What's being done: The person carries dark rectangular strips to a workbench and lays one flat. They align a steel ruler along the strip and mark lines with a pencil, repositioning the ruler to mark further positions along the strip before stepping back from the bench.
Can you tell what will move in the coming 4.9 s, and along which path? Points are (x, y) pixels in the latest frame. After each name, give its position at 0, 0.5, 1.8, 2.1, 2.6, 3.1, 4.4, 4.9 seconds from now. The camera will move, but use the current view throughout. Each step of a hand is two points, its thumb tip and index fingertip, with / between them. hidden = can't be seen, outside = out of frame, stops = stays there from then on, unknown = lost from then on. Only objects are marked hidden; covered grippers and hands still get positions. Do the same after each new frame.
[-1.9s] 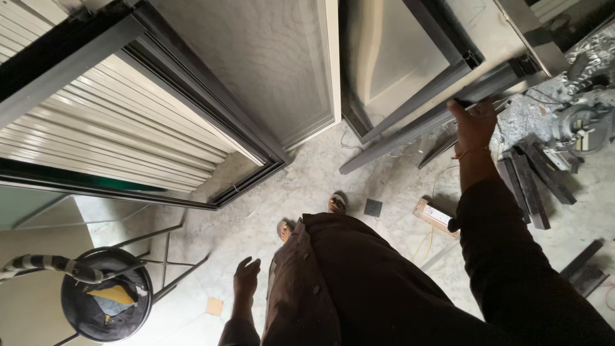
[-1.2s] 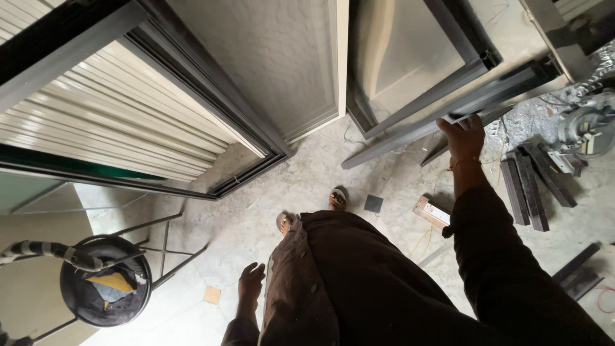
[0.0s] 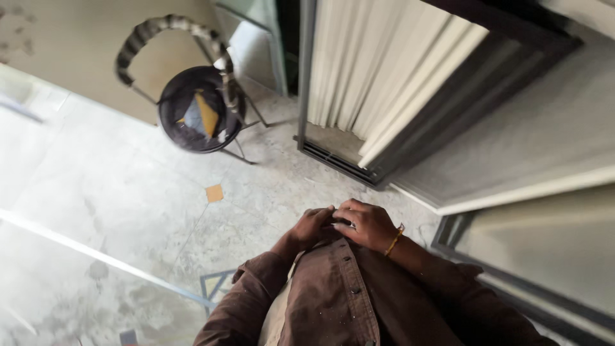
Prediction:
left hand: (337, 223)/(340, 214) (287, 285)/(282, 277) outside outside outside outside outside outside
right hand: (336, 224)/(335, 214) (276, 285)/(255, 308) outside outside outside outside outside outside

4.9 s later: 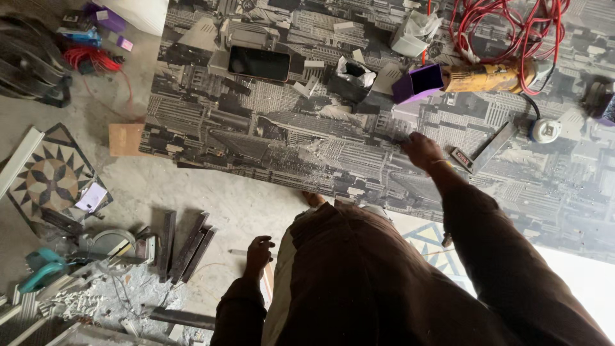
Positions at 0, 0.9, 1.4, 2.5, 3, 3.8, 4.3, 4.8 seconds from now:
small black open box: (351, 83) (351, 83) (351, 83) (365, 39) hidden hidden hidden hidden
small white bracket: (304, 88) (304, 88) (304, 88) (304, 88) (304, 88) (304, 88) (305, 76) (298, 75)
thin metal rivets: (397, 142) (345, 67) (347, 61) hidden hidden hidden hidden hidden
pink pencil: hidden hidden hidden (315, 108) (317, 113) (320, 120) hidden hidden
left hand: (271, 236)/(274, 231) (274, 242)/(277, 236) (274, 237)/(277, 231) (316, 111)/(321, 96) (318, 115)/(319, 97) (314, 111)/(310, 106) (317, 105)/(310, 101) (315, 99)/(311, 95)
right hand: (400, 141)/(402, 150) (360, 68)/(365, 66) (358, 67)/(357, 61) (369, 68)/(392, 25) unknown

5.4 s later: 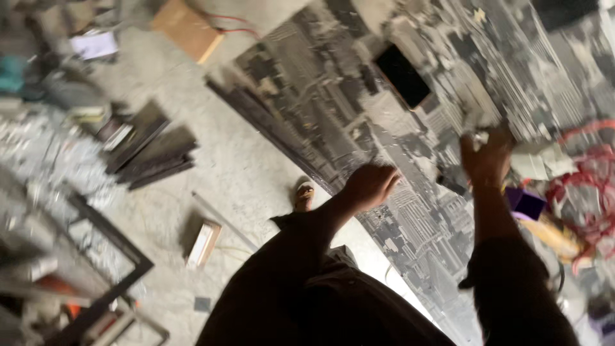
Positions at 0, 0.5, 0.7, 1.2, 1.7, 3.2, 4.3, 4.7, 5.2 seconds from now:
small white bracket: (478, 139) (466, 161) stops
dark rectangular strip: hidden hidden hidden hidden hidden (204, 221) (334, 270) (323, 271) (364, 345)
dark rectangular strip: hidden hidden hidden hidden hidden (199, 215) (335, 278) (332, 279) outside
pair of dark rectangular strips: hidden hidden hidden hidden hidden (162, 182) (162, 152) (160, 239) outside
left hand: (397, 180)/(392, 178) (233, 336)/(234, 321) (252, 325)/(247, 315) (171, 252)/(173, 245) (265, 218)/(270, 218) (204, 211)/(217, 204) (334, 263)/(352, 262) (321, 264)/(339, 249) (356, 313)/(376, 292)
right hand: (462, 135)/(477, 128) (343, 235)/(342, 214) (321, 215)/(315, 196) (232, 183)/(221, 162) (202, 155)/(197, 139) (213, 194)/(218, 197) (172, 153)/(175, 126) (165, 237)/(166, 216) outside

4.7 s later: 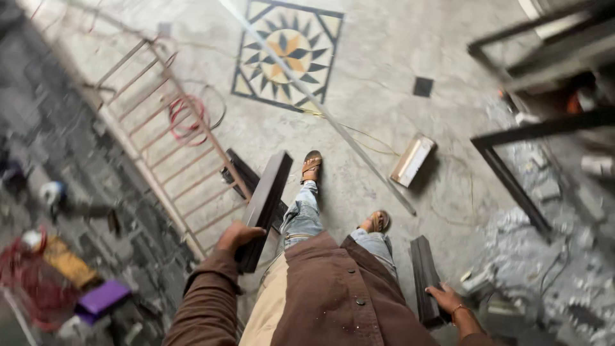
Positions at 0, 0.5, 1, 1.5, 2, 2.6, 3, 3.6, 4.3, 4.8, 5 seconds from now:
dark rectangular strip: (268, 211) (214, 169) (114, 226) (169, 224) (109, 167) (86, 118) (81, 121) (55, 131) (72, 137) (85, 136) (99, 134)
dark rectangular strip: (258, 207) (201, 170) (116, 241) (170, 235) (106, 184) (75, 126) (71, 132) (53, 151) stops
pair of dark rectangular strips: (426, 281) (324, 126) (80, 106) outside (15, 198) stops
pink pencil: hidden hidden hidden hidden (157, 210) (115, 179) (123, 192) hidden hidden hidden hidden
left hand: (266, 231)/(251, 235) (220, 227)/(208, 215) (163, 225)/(159, 234) (191, 199)/(198, 217) (152, 166)/(155, 199) (137, 153)/(111, 174) (137, 160)/(108, 190) (114, 178)/(123, 215) (113, 200)/(131, 205) (134, 198)/(144, 206) (130, 199)/(138, 210)
right hand: (423, 272)/(422, 280) (326, 135)/(331, 120) (121, 85)/(90, 75) (29, 179)/(0, 178) (14, 189)/(16, 186) (31, 76)/(42, 74) (25, 77)/(31, 75) outside/(7, 72) (8, 90)/(7, 90) (21, 84)/(17, 90) (15, 93)/(20, 98)

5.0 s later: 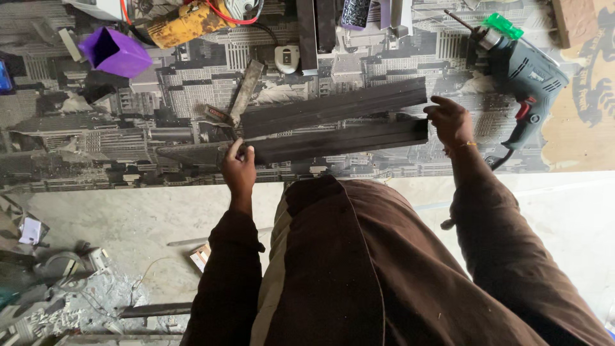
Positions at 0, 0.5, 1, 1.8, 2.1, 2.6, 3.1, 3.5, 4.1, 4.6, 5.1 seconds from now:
white and blue tape measure: (286, 59) (286, 59) (286, 59) (286, 59) (286, 59) (286, 59) (286, 59) (286, 59) (286, 59) (294, 63) (293, 141)
pink pencil: hidden hidden (229, 141) (229, 137) (230, 138) (231, 139) (232, 139) (229, 142) (346, 137) (386, 171) (370, 175)
left hand: (252, 141)/(241, 133) (251, 137)/(242, 131) (247, 136)/(242, 130) (246, 132)/(240, 123) (246, 132)/(240, 124) (247, 133)/(241, 127) (248, 135)/(244, 129) (245, 140)/(240, 134) (351, 190)/(360, 137) (298, 75)/(298, 38) (295, 137)/(304, 129)
right hand: (425, 102)/(426, 90) (426, 113)/(424, 107) (421, 119)/(431, 99) (418, 116)/(421, 101) (418, 119)/(422, 104) (419, 121)/(423, 107) (420, 123)/(422, 110) (420, 127)/(426, 113) (349, 159)/(356, 152) (383, 179)/(381, 167) (354, 179)/(353, 175)

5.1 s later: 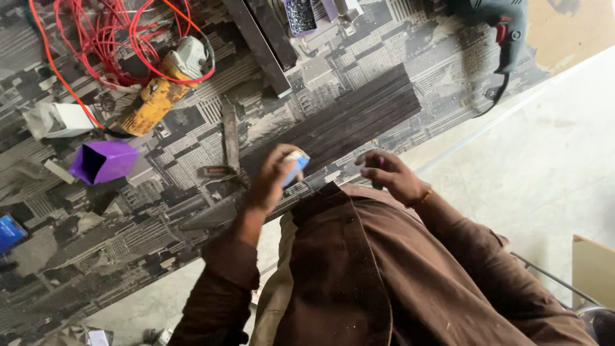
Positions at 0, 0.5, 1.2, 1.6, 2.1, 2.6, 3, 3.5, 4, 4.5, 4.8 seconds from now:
white and blue tape measure: (295, 165) (280, 160) (267, 167) (268, 171) (268, 172) (269, 171) (269, 172) (269, 171) (269, 172) (269, 171) (219, 197)
pink pencil: (381, 161) (445, 78) (418, 76) (420, 89) (403, 91) (402, 91) (402, 91) (404, 89) (405, 89) (456, 68) (451, 82)
left hand: (296, 161)/(299, 148) (295, 160)/(289, 150) (276, 160)/(269, 158) (276, 162)/(270, 161) (277, 163)/(271, 162) (277, 163)/(272, 161) (277, 163)/(271, 160) (277, 162)/(271, 160) (277, 163)/(271, 162) (281, 162)/(270, 156) (237, 191)/(213, 181)
right hand: (367, 171)/(364, 167) (407, 83)/(401, 85) (397, 70)/(393, 74) (415, 83)/(408, 96) (396, 94)/(394, 91) (396, 94)/(394, 92) (396, 94)/(394, 92) (399, 92)/(396, 90) (397, 93)/(394, 90) (444, 63)/(442, 63) (451, 71)/(439, 68)

